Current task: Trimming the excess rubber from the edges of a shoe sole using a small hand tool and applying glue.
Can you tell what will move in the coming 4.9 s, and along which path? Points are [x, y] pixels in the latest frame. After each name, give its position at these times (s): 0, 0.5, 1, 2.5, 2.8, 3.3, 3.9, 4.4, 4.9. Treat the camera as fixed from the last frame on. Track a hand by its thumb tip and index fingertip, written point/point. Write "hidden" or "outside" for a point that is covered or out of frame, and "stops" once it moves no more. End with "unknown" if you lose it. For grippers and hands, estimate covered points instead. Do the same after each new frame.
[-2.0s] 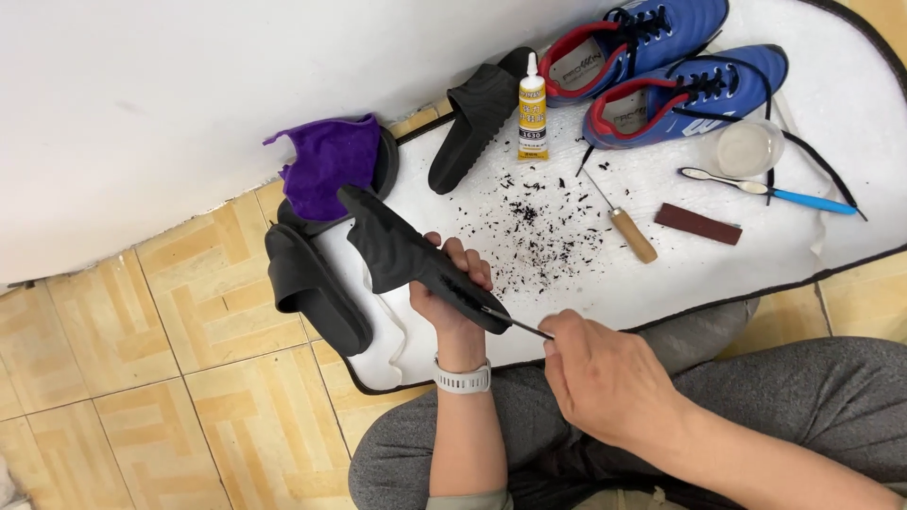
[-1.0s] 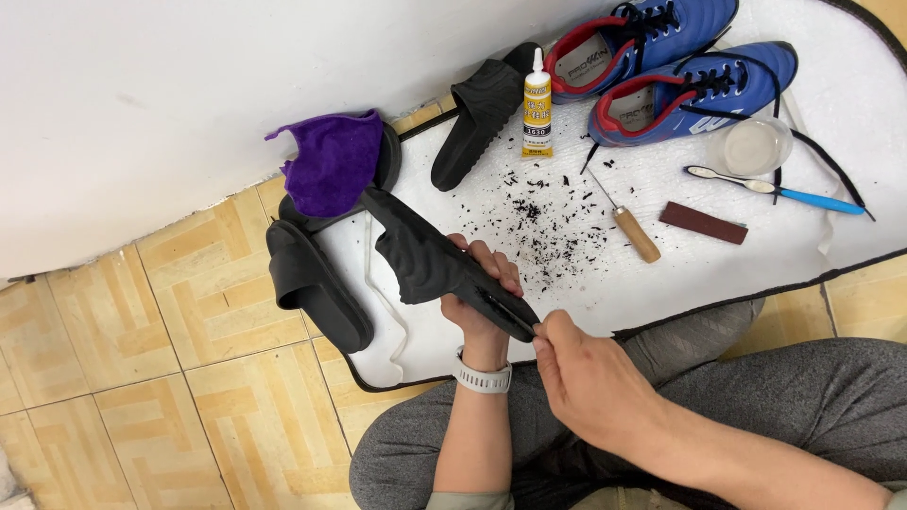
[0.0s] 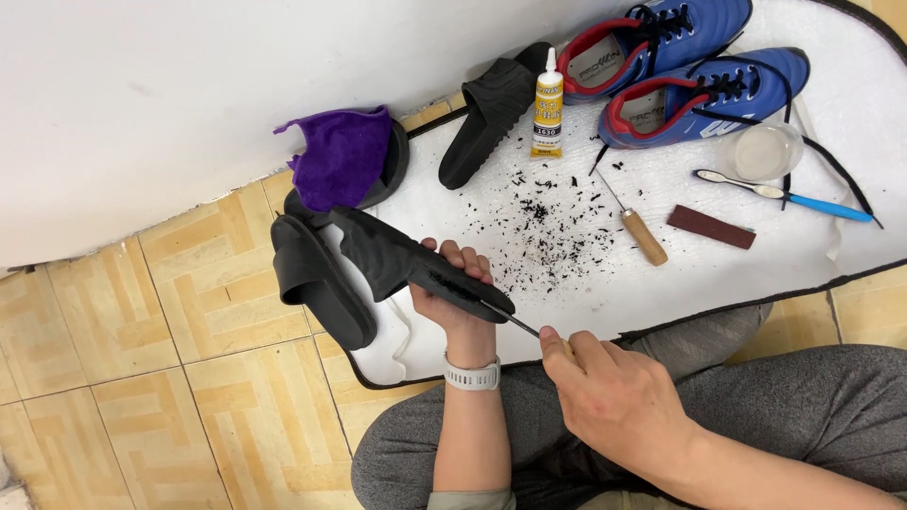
black rubber slide sandal: [417, 266] [429, 265] [443, 263] [445, 258] [422, 255] [429, 255] [452, 253] [444, 251] [430, 249]
trimming tool with pale wooden handle: [550, 341] [541, 333] [547, 331] [548, 324] [557, 337] [562, 336] [554, 322] [548, 318] [556, 326]
left hand: [423, 264]/[435, 245] [439, 265]/[447, 248] [449, 264]/[462, 248] [447, 255]/[465, 249] [424, 254]/[442, 248] [433, 253]/[451, 254] [448, 254]/[481, 262] [448, 254]/[472, 261] [429, 249]/[460, 260]
right hand: [572, 356]/[547, 334] [555, 345]/[547, 331] [570, 348]/[551, 323] [561, 337]/[552, 317] [559, 350]/[557, 323] [564, 353]/[562, 323] [557, 333]/[558, 306] [550, 332]/[551, 303] [555, 343]/[556, 313]

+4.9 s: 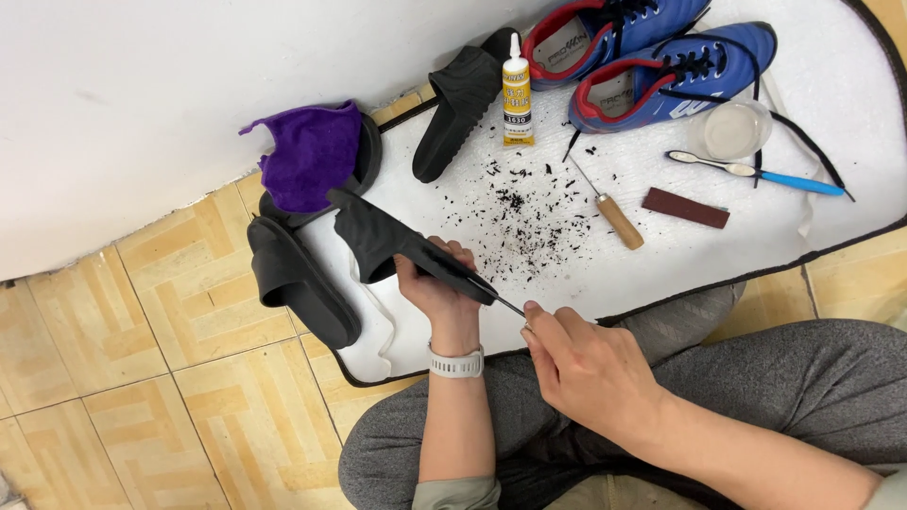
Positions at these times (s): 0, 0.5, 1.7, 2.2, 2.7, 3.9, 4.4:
black rubber slide sandal: [405, 246] [403, 264] [424, 245] [411, 245] [425, 244] [421, 250] [470, 246]
trimming tool with pale wooden handle: [530, 319] [519, 345] [533, 324] [533, 311] [539, 303] [560, 329] [623, 311]
left hand: [405, 246]/[436, 256] [413, 277]/[425, 243] [434, 249]/[445, 231] [420, 255]/[448, 253] [428, 249]/[459, 249] [412, 245]/[442, 237] [432, 249]/[452, 235]
right hand: [530, 336]/[530, 306] [516, 353]/[511, 354] [545, 340]/[534, 312] [540, 317]/[538, 305] [543, 302]/[540, 300] [563, 329]/[549, 338] [628, 321]/[620, 321]

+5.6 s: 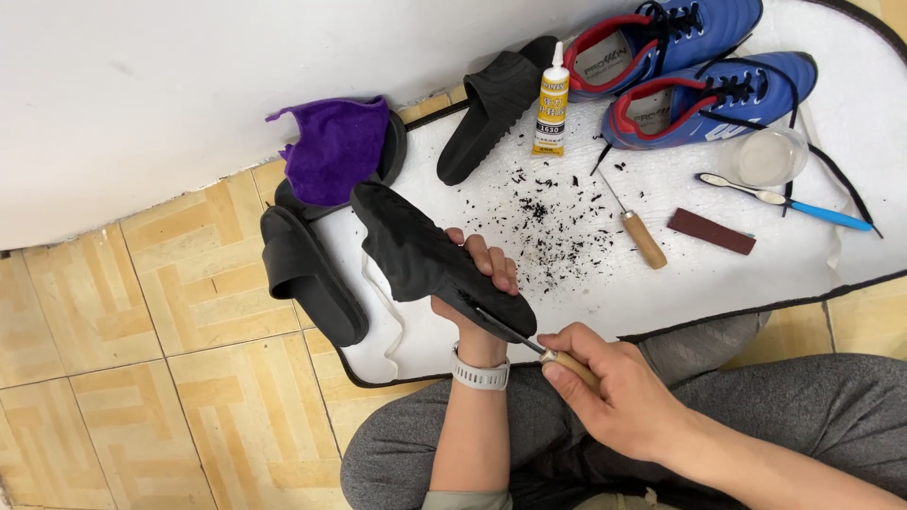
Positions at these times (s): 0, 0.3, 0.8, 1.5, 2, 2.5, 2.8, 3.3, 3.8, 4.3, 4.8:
black rubber slide sandal: [437, 262] [428, 260] [441, 259] [437, 262] [407, 264] [407, 266] [430, 263] [438, 257] [424, 256] [440, 253] [447, 250]
trimming tool with pale wooden handle: [547, 354] [556, 354] [538, 350] [547, 348] [563, 344] [556, 344] [545, 331] [548, 328] [562, 346] [553, 327] [555, 323]
left hand: [444, 267]/[461, 243] [439, 262]/[453, 240] [452, 264]/[468, 244] [445, 265]/[461, 244] [419, 263]/[427, 239] [420, 269]/[429, 244] [444, 268]/[450, 243] [446, 258]/[460, 242] [432, 260]/[443, 238] [454, 255]/[462, 238] [455, 251]/[470, 242]
right hand: [550, 371]/[539, 354] [556, 368]/[548, 355] [539, 367]/[537, 350] [548, 362]/[542, 348] [565, 357]/[554, 345] [560, 358]/[555, 335] [547, 344]/[546, 318] [551, 343]/[550, 314] [565, 361]/[566, 341] [554, 342]/[554, 314] [558, 335]/[557, 305]

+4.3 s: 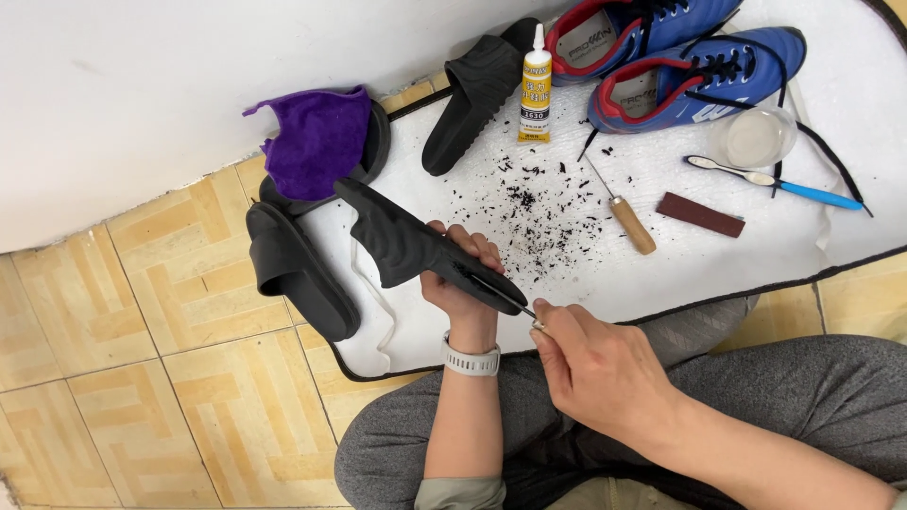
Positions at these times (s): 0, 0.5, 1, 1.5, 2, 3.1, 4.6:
black rubber slide sandal: [425, 248] [432, 244] [404, 246] [410, 248] [417, 248] [418, 251] [433, 251]
trimming tool with pale wooden handle: [539, 322] [541, 317] [498, 307] [492, 300] [503, 302] [536, 339] [530, 321]
left hand: [439, 249]/[447, 232] [440, 246]/[455, 236] [413, 258]/[433, 233] [423, 249]/[439, 236] [426, 247]/[443, 241] [424, 260]/[442, 231] [442, 251]/[457, 235]
right hand: [540, 336]/[540, 308] [545, 329]/[543, 299] [815, 288]/[809, 265] outside [703, 345]/[692, 298] [534, 351]/[539, 348] [525, 328]/[542, 342]

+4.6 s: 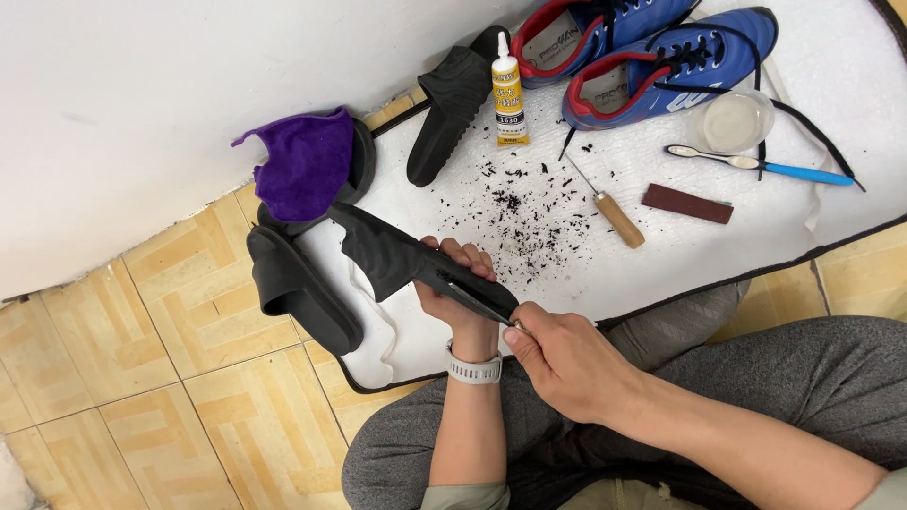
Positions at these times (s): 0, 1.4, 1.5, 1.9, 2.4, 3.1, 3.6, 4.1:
black rubber slide sandal: [418, 264] [421, 264] [421, 263] [407, 259] [383, 268] [404, 266] stops
trimming tool with pale wooden handle: [514, 326] [520, 326] [523, 320] [527, 314] [528, 333] [530, 336] [540, 345] [539, 340]
left hand: [427, 263]/[440, 246] [429, 263]/[442, 248] [431, 264]/[449, 255] [416, 268]/[449, 267] [396, 267]/[403, 249] [412, 268]/[425, 247] stops
right hand: [509, 334]/[529, 346] [515, 336]/[532, 335] [518, 332]/[535, 324] [524, 320]/[529, 293] [523, 343]/[523, 318] [527, 348]/[526, 327] [532, 354]/[538, 369] [530, 349]/[546, 374]

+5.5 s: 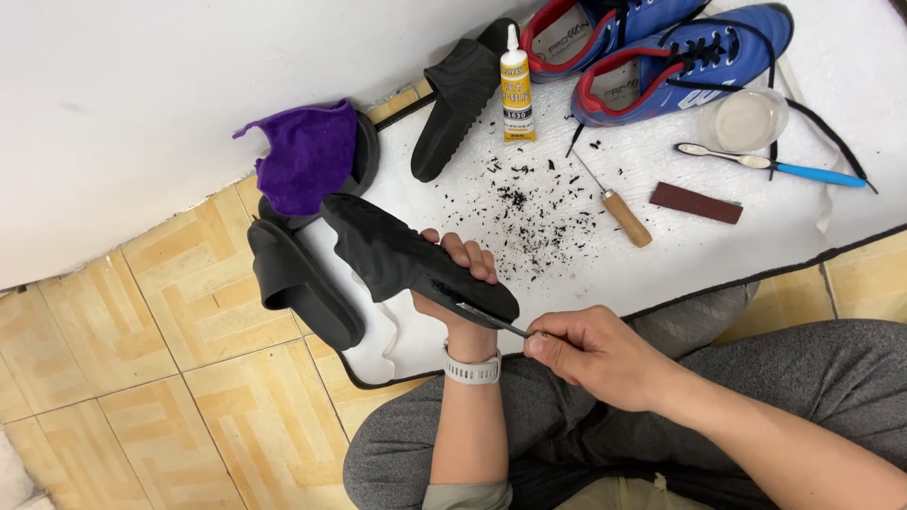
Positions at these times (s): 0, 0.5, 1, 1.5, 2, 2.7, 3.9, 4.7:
black rubber slide sandal: [417, 262] [432, 257] [435, 257] [431, 257] [433, 255] [434, 251] [413, 251] [437, 256]
trimming tool with pale wooden handle: [533, 336] [528, 324] [526, 326] [529, 329] [525, 328] [537, 323] [550, 308] [535, 332]
left hand: [413, 259]/[431, 240] [432, 258]/[446, 241] [437, 260]/[451, 243] [432, 257]/[445, 242] [439, 255]/[449, 241] [441, 254]/[457, 239] [412, 254]/[434, 257] [432, 258]/[453, 238]
right hand: [537, 338]/[519, 359] [531, 326]/[536, 360] [526, 320]/[542, 363] [530, 329]/[542, 369] [524, 326]/[536, 370] [532, 335]/[553, 350] [543, 316]/[553, 310] [537, 327]/[546, 367]

